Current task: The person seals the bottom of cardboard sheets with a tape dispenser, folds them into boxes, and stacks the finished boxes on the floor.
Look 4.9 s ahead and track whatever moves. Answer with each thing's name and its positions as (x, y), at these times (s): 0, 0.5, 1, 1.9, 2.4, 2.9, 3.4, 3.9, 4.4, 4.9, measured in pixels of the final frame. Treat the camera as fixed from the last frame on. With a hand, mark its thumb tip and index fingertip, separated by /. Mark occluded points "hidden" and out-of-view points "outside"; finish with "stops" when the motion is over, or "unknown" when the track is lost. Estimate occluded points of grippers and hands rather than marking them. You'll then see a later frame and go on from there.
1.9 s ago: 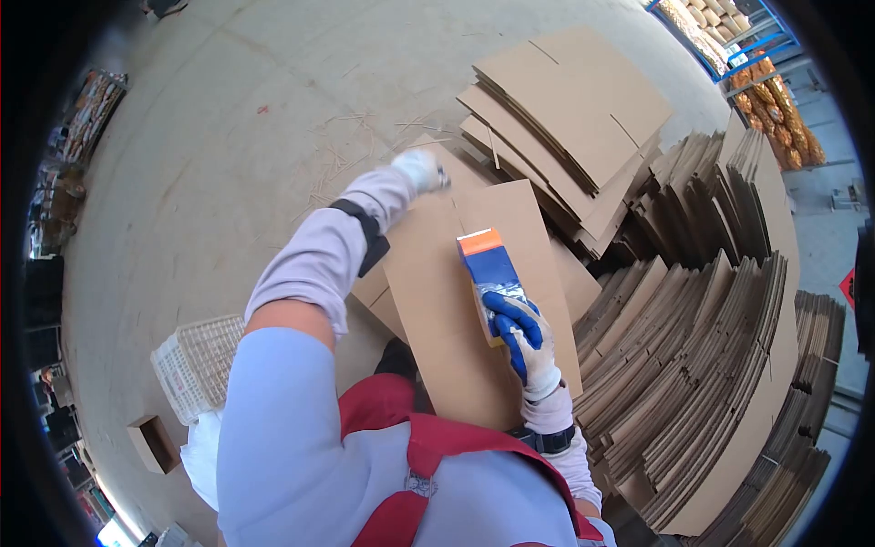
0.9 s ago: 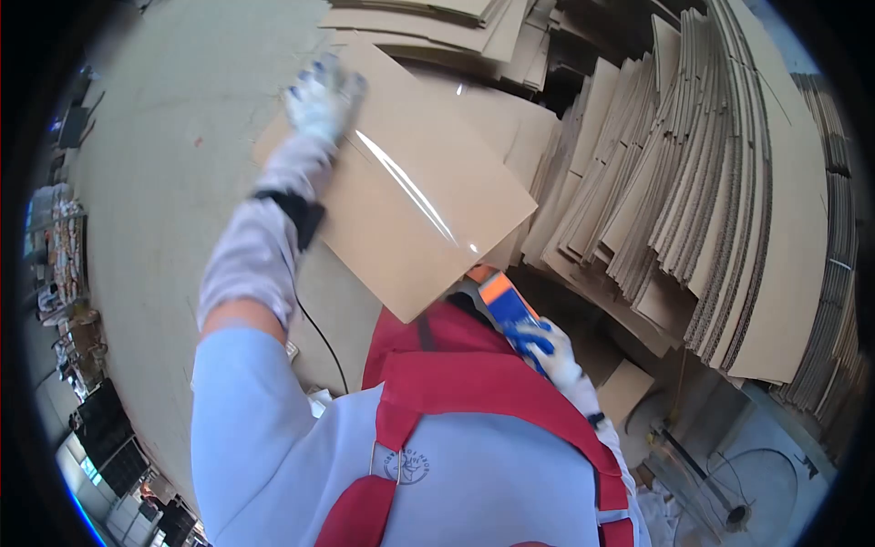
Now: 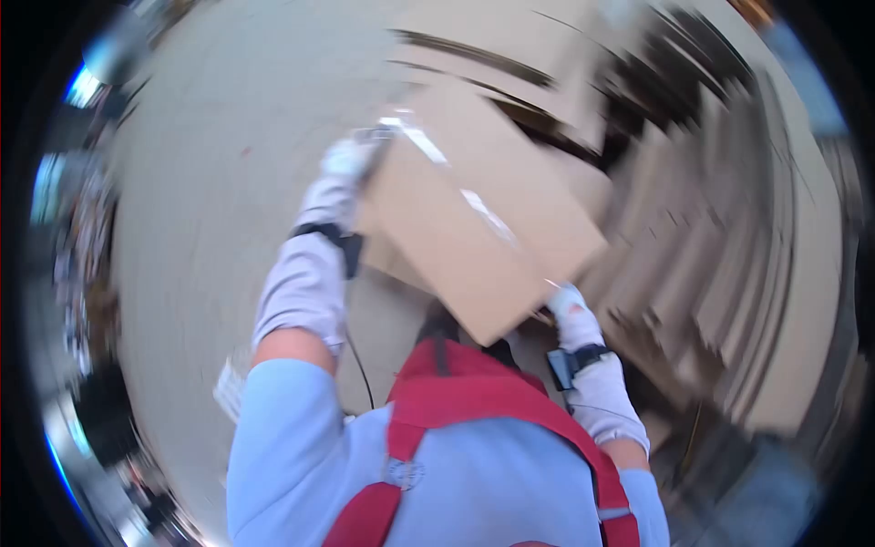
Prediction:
blue and orange tape dispenser: hidden hidden (367, 384) (535, 275) (500, 216) (529, 188) (590, 145) (587, 141) (585, 137) (577, 129)
brown cardboard box: (479, 212) (255, 448) outside hidden hidden hidden hidden hidden hidden hidden
brown cardboard box: (571, 185) (571, 185) (571, 185) (433, 223) (445, 228) (457, 204) (470, 215) (464, 214) (462, 218) (475, 206)
left hand: (383, 133)/(368, 138) (242, 518)/(239, 520) (264, 478)/(248, 479) (391, 283)/(379, 280) (431, 172)/(411, 139) (410, 249)/(401, 225) (534, 387)/(531, 349) (489, 378)/(495, 353) (468, 353)/(472, 340) (454, 140)/(447, 117)
right hand: (539, 304)/(539, 299) (375, 286)/(378, 279) (379, 380)/(365, 382) (545, 295)/(541, 281) (474, 268)/(484, 239) (518, 223)/(527, 206) (551, 172)/(558, 165) (551, 167)/(556, 159) (541, 163)/(550, 158) (537, 158)/(546, 150)

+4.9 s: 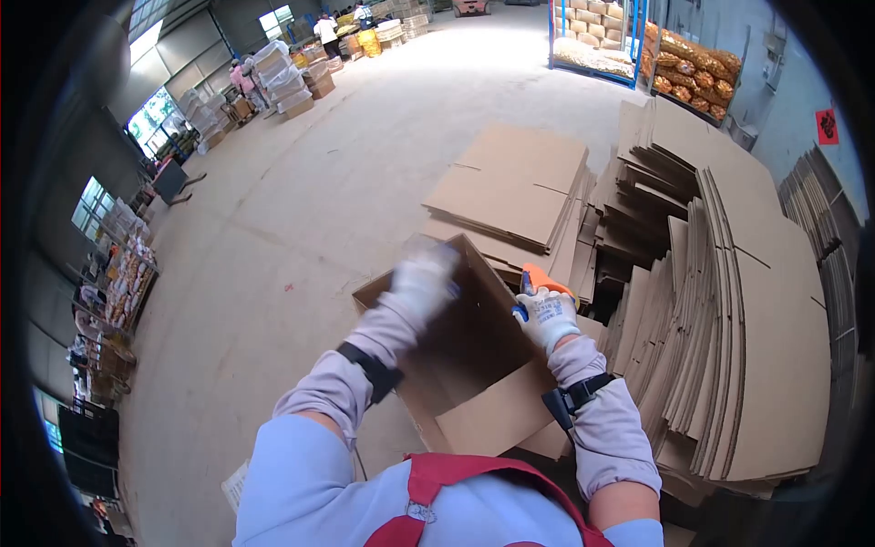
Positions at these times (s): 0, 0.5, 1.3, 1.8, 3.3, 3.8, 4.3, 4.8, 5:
blue and orange tape dispenser: (544, 284) (480, 321) (440, 287) (435, 326) (481, 373) (550, 463) (534, 473) (454, 528) (418, 546)
brown cardboard box: (472, 349) (453, 356) (454, 353) (451, 348) (477, 370) (485, 379) (491, 376) (429, 372) (307, 451)
left hand: (458, 302)/(453, 286) (418, 345)/(419, 323) (447, 299)/(441, 272) (409, 278)/(415, 271) (458, 288)/(441, 275) (537, 436)/(550, 399) (459, 319)/(451, 297) (343, 348)/(335, 356) (235, 489)/(234, 492)
right hand: (516, 311)/(524, 304) (459, 362)/(458, 347) (481, 340)/(478, 330) (469, 377)/(459, 366) (512, 424)/(504, 415) (546, 478)/(539, 472) (526, 482)/(519, 481) (537, 422)/(529, 410) (436, 410)/(424, 402)

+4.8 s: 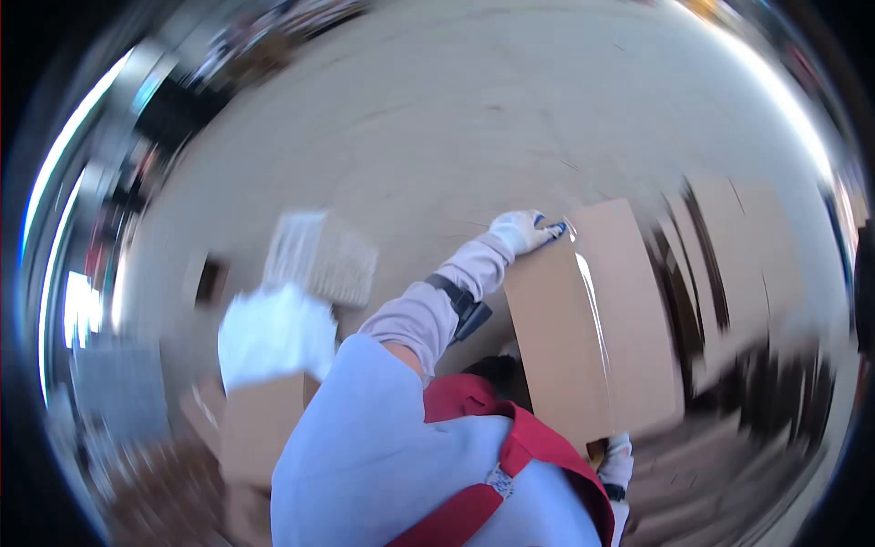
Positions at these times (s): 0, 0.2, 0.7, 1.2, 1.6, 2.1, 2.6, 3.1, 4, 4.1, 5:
blue and orange tape dispenser: (500, 488) (457, 481) (342, 447) (595, 442) outside outside outside outside hidden hidden hidden
brown cardboard box: (595, 321) (437, 295) outside hidden hidden hidden hidden hidden hidden hidden hidden
bundle of flat cardboard sheets: outside outside outside outside outside outside outside outside outside outside (627, 487)
left hand: (559, 229)/(534, 222) (313, 274)/(304, 267) (219, 499)/(192, 493) (586, 373)/(603, 363) (684, 502)/(685, 489) (686, 525)/(685, 522) (675, 528)/(679, 524) (667, 520)/(675, 524) (659, 448)/(645, 456) (644, 437)/(630, 445) (532, 312)/(529, 322)
right hand: (604, 439)/(609, 423) (574, 363)/(571, 344) (387, 437)/(361, 431) (574, 446)/(583, 427) (528, 534)/(534, 528) outside outside outside outside outside unknown

